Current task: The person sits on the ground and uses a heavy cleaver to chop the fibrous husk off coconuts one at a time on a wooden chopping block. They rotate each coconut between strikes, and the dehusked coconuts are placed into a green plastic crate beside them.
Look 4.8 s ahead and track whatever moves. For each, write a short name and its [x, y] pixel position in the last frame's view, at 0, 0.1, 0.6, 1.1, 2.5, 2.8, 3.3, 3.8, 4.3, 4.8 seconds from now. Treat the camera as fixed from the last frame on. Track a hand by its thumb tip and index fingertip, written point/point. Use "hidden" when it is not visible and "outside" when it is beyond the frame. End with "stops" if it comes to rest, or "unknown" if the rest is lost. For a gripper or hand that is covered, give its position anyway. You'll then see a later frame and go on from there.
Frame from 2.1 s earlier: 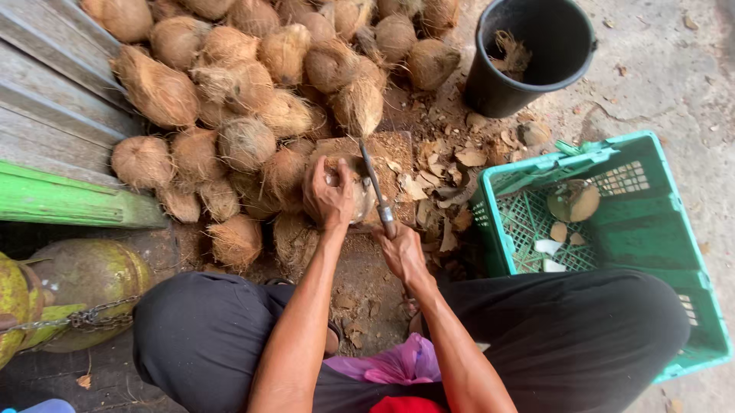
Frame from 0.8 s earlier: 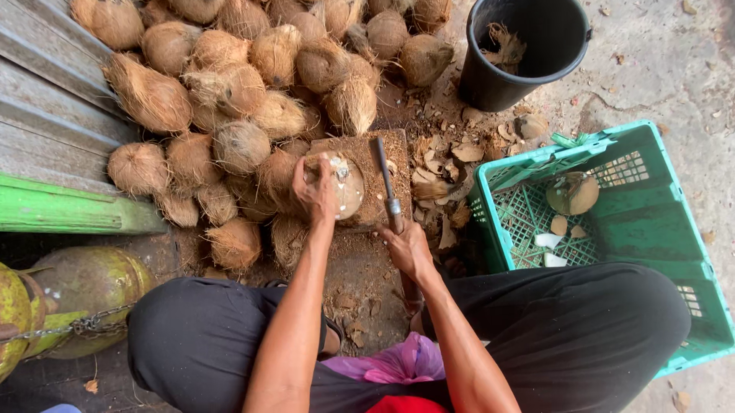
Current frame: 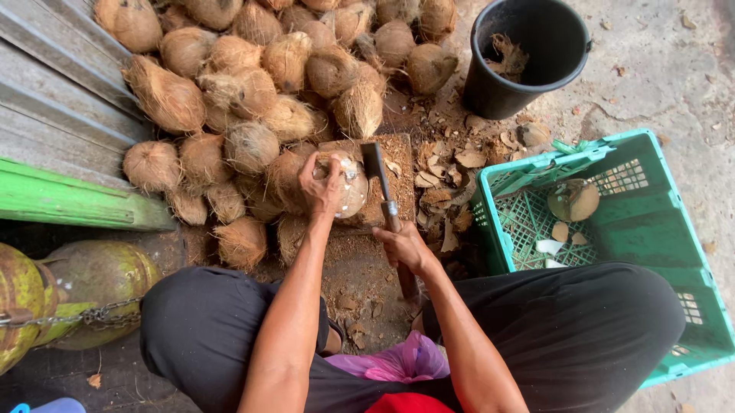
cleaver with wooden handle: [388, 208] [395, 206] [384, 208] [410, 199] [401, 208] [392, 217] [427, 206] [405, 210] [393, 210] [394, 210]
left hand: [335, 157]/[322, 149] [337, 150]/[321, 142] [338, 156]/[321, 151] [353, 172]/[312, 156] [353, 172]/[315, 164] [349, 169]/[315, 160] [351, 178]/[296, 168] [349, 181]/[326, 161] [340, 153]/[338, 167] [341, 152]/[341, 169]
right hand: [375, 230]/[387, 241] [379, 228]/[393, 240] [375, 228]/[386, 242] [390, 215]/[398, 233] [379, 223]/[385, 240] [384, 240]/[391, 250] [419, 221]/[423, 228] [392, 224]/[401, 226] [381, 220]/[396, 237] [382, 225]/[381, 230]

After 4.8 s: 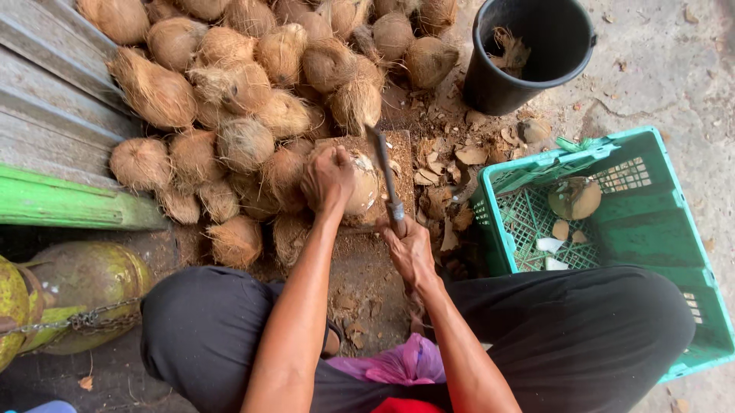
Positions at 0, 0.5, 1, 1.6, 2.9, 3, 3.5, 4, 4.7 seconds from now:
cleaver with wooden handle: [395, 209] [404, 205] [411, 208] [412, 214] [390, 214] [394, 211] [401, 207] [379, 219] [385, 209]
pale peeled coconut with white spots: [349, 181] [352, 181] [355, 184] [355, 183] [345, 187] [346, 183] [343, 184] [328, 192] [333, 188]
left hand: [339, 149]/[340, 166] [341, 150]/[345, 167] [345, 154]/[347, 167] [345, 154]/[349, 174] [344, 148]/[333, 152] [342, 145]/[335, 151] [340, 148]/[335, 167] [323, 167]/[306, 160] [328, 161]/[311, 157]
right hand: [383, 225]/[382, 230] [387, 215]/[393, 233] [399, 225]/[399, 229] [398, 223]/[406, 230] [378, 225]/[390, 241] [378, 225]/[386, 241] [380, 222]/[393, 240] [365, 234]/[373, 247] [373, 230]/[378, 238]

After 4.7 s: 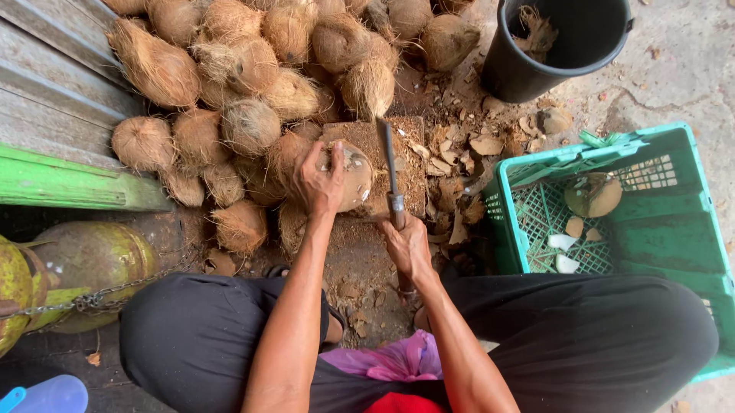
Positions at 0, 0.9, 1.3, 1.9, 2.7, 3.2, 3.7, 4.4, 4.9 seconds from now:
cleaver with wooden handle: [395, 201] [422, 190] [393, 204] [424, 194] [405, 200] [394, 203] [389, 205] [405, 198] [394, 205]
left hand: [338, 148]/[320, 144] [346, 158]/[312, 155] [350, 152]/[327, 142] [347, 133]/[334, 138] [337, 143]/[325, 142] [346, 148]/[324, 141] [337, 145]/[321, 136] [332, 147]/[321, 141] [336, 151]/[309, 147]
right hand: [383, 222]/[387, 230] [412, 210]/[419, 216] [381, 220]/[387, 225] [401, 207]/[407, 223] [390, 212]/[399, 230] [382, 217]/[394, 233] [381, 222]/[379, 226] [391, 214]/[400, 230] [382, 222]/[392, 234]

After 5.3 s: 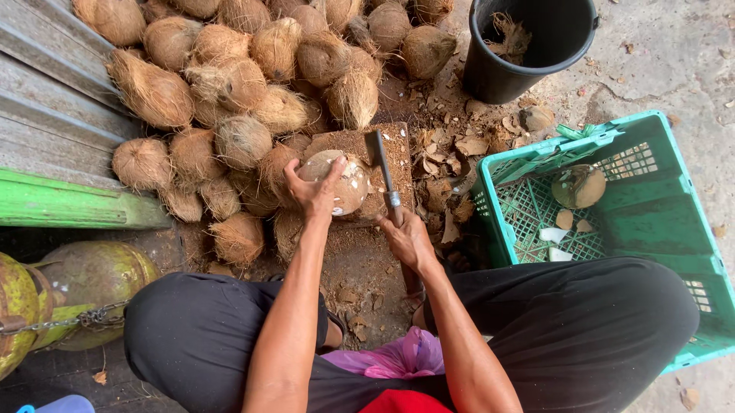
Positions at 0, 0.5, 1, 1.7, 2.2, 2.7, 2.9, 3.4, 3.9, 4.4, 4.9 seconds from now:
cleaver with wooden handle: [392, 198] [394, 204] [389, 205] [384, 205] [403, 195] [398, 203] [395, 203] [404, 197] [415, 199] [399, 203] [391, 212]
pale peeled coconut with white spots: [335, 182] [339, 181] [340, 175] [340, 174] [334, 180] [348, 170] [355, 167] [359, 166] [356, 168] [333, 177] [358, 161]
left hand: [342, 157]/[296, 156] [335, 148]/[308, 145] [331, 134]/[321, 138] [331, 139]/[326, 144] [329, 152]/[316, 148] [331, 132]/[329, 133] [344, 136]/[335, 132] [352, 135]/[341, 126] [351, 129]/[337, 120] [335, 160]/[315, 143] [356, 163]/[331, 127]
right hand: [378, 217]/[393, 228] [380, 218]/[397, 235] [373, 215]/[386, 229] [375, 218]/[384, 235] [382, 205]/[396, 225] [385, 212]/[398, 228] [388, 211]/[399, 227] [397, 204]/[404, 223] [403, 212]/[403, 214] [392, 221]/[392, 230] [381, 225]/[385, 238]

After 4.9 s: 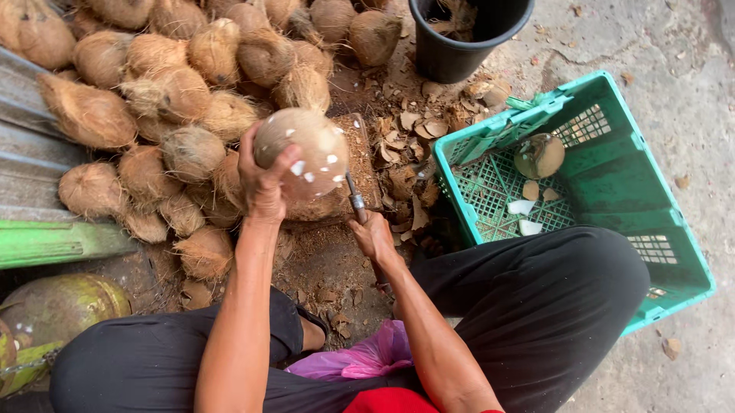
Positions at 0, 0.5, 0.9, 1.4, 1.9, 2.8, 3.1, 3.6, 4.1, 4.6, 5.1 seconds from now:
cleaver with wooden handle: [357, 202] [354, 199] [355, 195] [348, 185] [291, 204] [380, 157] [359, 166] [401, 152] [411, 160] [370, 184] [346, 184]
pale peeled coconut with white spots: [301, 155] [522, 210] [510, 222] [494, 218] [494, 218] hidden hidden hidden hidden hidden hidden
brown fibrous coconut: [206, 252] [206, 252] [206, 252] [206, 252] [206, 244] [156, 182] [268, 161] [296, 158] [294, 153] [294, 157] [291, 159]
left hand: [296, 157]/[271, 123] [520, 243]/[538, 187] [522, 225]/[540, 190] [151, 166]/[136, 173] [210, 223]/[206, 252] [173, 177]/[120, 186] [293, 193]/[253, 133] [291, 123]/[267, 109] [287, 119]/[270, 113] [294, 125]/[272, 118] [296, 134]/[276, 126]
right hand: [348, 217]/[355, 229] [343, 215]/[353, 228] [339, 216]/[350, 229] [336, 203]/[345, 213] [299, 226]/[315, 234] [367, 177]/[373, 182] [348, 185]/[354, 193] [379, 179]/[381, 184] [381, 180]/[379, 188] [351, 185]/[356, 191] [338, 214]/[340, 218]

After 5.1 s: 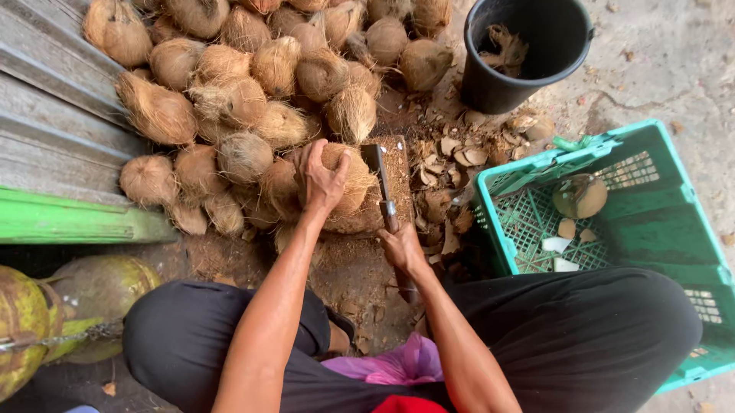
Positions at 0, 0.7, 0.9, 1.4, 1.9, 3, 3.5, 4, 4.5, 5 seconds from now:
cleaver with wooden handle: [388, 206] [408, 202] [392, 217] [401, 180] [377, 184] [355, 201] [355, 201] [358, 197] [388, 206] [391, 222]
brown fibrous coconut: [339, 178] [329, 188] [331, 187] [325, 191] [321, 192] [313, 193] [333, 187] [323, 188] [338, 198] [332, 192]
tuft of coconut husk: hidden [359, 197] [359, 197] [359, 197] [359, 197] [346, 191] [473, 56] hidden hidden hidden
left hand: [345, 154]/[327, 145] [333, 170]/[312, 152] [328, 162]/[313, 151] [320, 178]/[311, 160] [318, 191]/[302, 165] [326, 212]/[303, 163] [350, 214]/[319, 159] [335, 206]/[291, 170] [341, 217]/[331, 167] [345, 192]/[305, 151]
right hand: [374, 234]/[375, 238] [390, 216]/[398, 236] [387, 226]/[396, 243] [395, 201]/[405, 213] [383, 206]/[400, 175] [356, 181]/[354, 186] [472, 68]/[473, 9] [369, 199]/[381, 206] [397, 212]/[404, 215] [406, 231]/[410, 225]

